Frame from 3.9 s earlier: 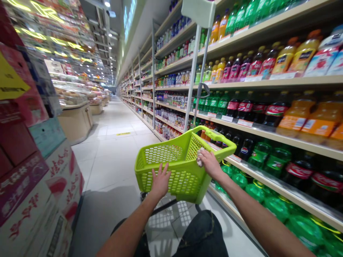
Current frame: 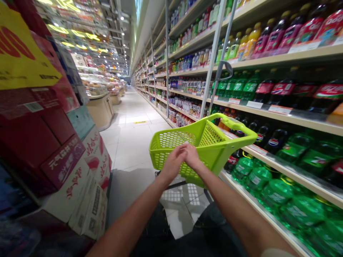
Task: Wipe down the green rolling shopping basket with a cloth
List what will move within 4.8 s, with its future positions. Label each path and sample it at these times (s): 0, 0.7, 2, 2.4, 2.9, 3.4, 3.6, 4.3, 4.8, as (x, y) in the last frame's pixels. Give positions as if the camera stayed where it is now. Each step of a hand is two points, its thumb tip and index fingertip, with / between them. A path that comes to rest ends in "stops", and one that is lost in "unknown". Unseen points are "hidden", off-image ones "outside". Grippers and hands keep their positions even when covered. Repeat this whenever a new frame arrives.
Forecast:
small patterned white cloth: (184, 146) (185, 149) (170, 152) (177, 149) (172, 152) (171, 153) (180, 151) (166, 152) (165, 152)
left hand: (184, 156)/(186, 148) (165, 161)/(165, 150) (168, 154)/(172, 149) (173, 152)/(175, 149) (171, 154)/(175, 149) (171, 152)/(175, 148) (178, 152)/(181, 148) (166, 154)/(170, 149) (167, 154)/(170, 149)
right hand: (182, 151)/(181, 150) (189, 151)/(186, 148) (195, 157)/(192, 145) (196, 157)/(192, 146) (194, 154)/(191, 148) stops

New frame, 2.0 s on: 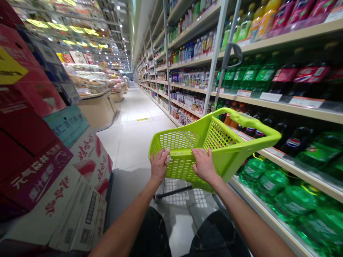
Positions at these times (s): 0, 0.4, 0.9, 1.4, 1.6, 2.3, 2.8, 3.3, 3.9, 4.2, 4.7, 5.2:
green rolling shopping basket: (197, 151) (196, 151) (195, 151) (197, 151) (195, 150) (194, 152) (194, 152) (196, 152) (194, 152) (190, 149) (185, 145) (182, 144)
small patterned white cloth: (167, 156) (174, 153) (169, 156) (167, 158) (178, 156) (162, 157) (160, 157) (160, 158) (158, 158) (159, 160) (175, 166) (180, 166)
left hand: (165, 159)/(169, 153) (170, 157)/(173, 153) (168, 159)/(172, 152) (168, 157)/(173, 151) (176, 157)/(180, 152) (162, 159)/(166, 153) (163, 159)/(167, 153) (160, 161)/(164, 154) (153, 162)/(158, 156) (155, 164)/(160, 157) (174, 172)/(179, 165) (180, 173)/(183, 164)
right hand: (196, 162)/(192, 149) (197, 162)/(192, 150) (194, 159)/(191, 151) (192, 160)/(189, 151) (191, 160)/(188, 151) (192, 161)/(190, 154) (192, 161)/(190, 154) (194, 162)/(191, 154) (189, 162)/(189, 154) (190, 155)/(189, 149) (188, 157)/(186, 149) (185, 162)/(183, 157)

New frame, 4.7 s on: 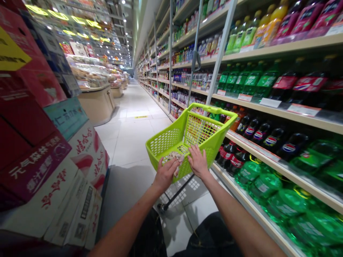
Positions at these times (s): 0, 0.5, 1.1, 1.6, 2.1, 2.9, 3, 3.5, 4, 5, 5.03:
small patterned white cloth: (176, 165) (180, 165) (187, 164) (186, 164) (185, 164) (178, 161) (182, 163) (186, 158) (189, 166) (194, 163) (193, 162)
left hand: (174, 170)/(179, 163) (180, 172)/(183, 163) (183, 167)/(188, 162) (180, 166)/(186, 161) (187, 169)/(190, 160) (173, 167)/(177, 160) (175, 168)/(179, 161) (180, 159)/(181, 148) (167, 165)/(173, 156) (173, 167)/(179, 156) (173, 167)/(179, 156)
right hand: (188, 156)/(187, 149) (186, 161)/(183, 156) (193, 163)/(191, 155) (196, 168)/(195, 159) (198, 167)/(197, 158) (199, 167)/(198, 157) (192, 167)/(191, 157) (193, 164)/(192, 153) (179, 165)/(173, 158) (193, 167)/(193, 156) (192, 167)/(192, 156)

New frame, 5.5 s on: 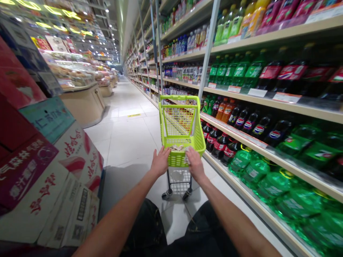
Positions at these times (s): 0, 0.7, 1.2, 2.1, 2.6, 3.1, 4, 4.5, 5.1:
small patterned white cloth: (188, 157) hidden hidden hidden hidden hidden (181, 150) (190, 151) (199, 151)
right hand: (192, 159)/(187, 152) (177, 173)/(173, 171) (188, 174)/(183, 170) (202, 172)/(196, 164) (198, 169)/(191, 160) (179, 168)/(173, 162) (188, 158)/(181, 151) (196, 157)/(188, 149) (200, 156)/(194, 147)

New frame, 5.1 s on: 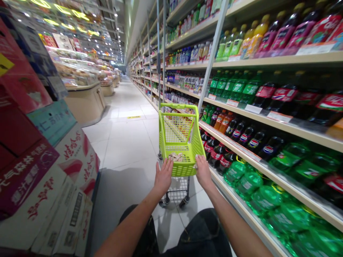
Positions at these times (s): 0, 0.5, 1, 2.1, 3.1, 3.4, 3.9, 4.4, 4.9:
small patterned white cloth: (196, 162) (181, 163) (172, 167) (203, 162) (190, 168) (189, 167) (186, 169) (194, 168) (193, 169)
left hand: (166, 173)/(174, 162) (167, 174)/(173, 162) (164, 173)/(171, 163) (162, 170)/(170, 159) (164, 175)/(172, 162) (165, 176)/(173, 163) (167, 162)/(175, 157) (179, 168)/(183, 161) (182, 163)/(189, 155)
right hand: (196, 167)/(191, 158) (186, 168)/(181, 161) (179, 169)/(173, 161) (203, 166)/(199, 157) (194, 171)/(189, 160) (190, 171)/(184, 160) (190, 172)/(184, 161) (198, 171)/(191, 161) (197, 173)/(193, 161)

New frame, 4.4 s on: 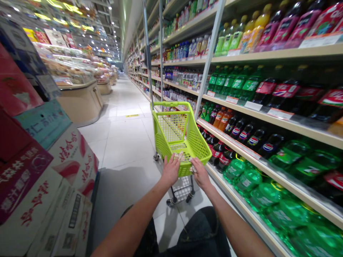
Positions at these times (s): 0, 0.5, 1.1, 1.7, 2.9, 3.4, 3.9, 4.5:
green rolling shopping basket: (179, 141) (176, 139) (170, 142) (167, 142) (167, 148) stops
small patterned white cloth: (193, 168) (192, 169) (201, 166) (186, 163) (179, 157) (158, 152) (142, 147) (169, 151)
left hand: (177, 168)/(181, 161) (180, 163)/(187, 155) (171, 161)/(178, 149) (170, 160)/(176, 149) (156, 156)/(163, 146) (140, 152)/(146, 141) (123, 155)/(129, 139) (146, 151)/(151, 141)
right hand: (197, 171)/(190, 160) (196, 172)/(191, 161) (201, 170)/(198, 157) (193, 166)/(189, 154) (182, 160)/(178, 149) (165, 155)/(159, 144) (146, 148)/(140, 140) (170, 154)/(167, 145)

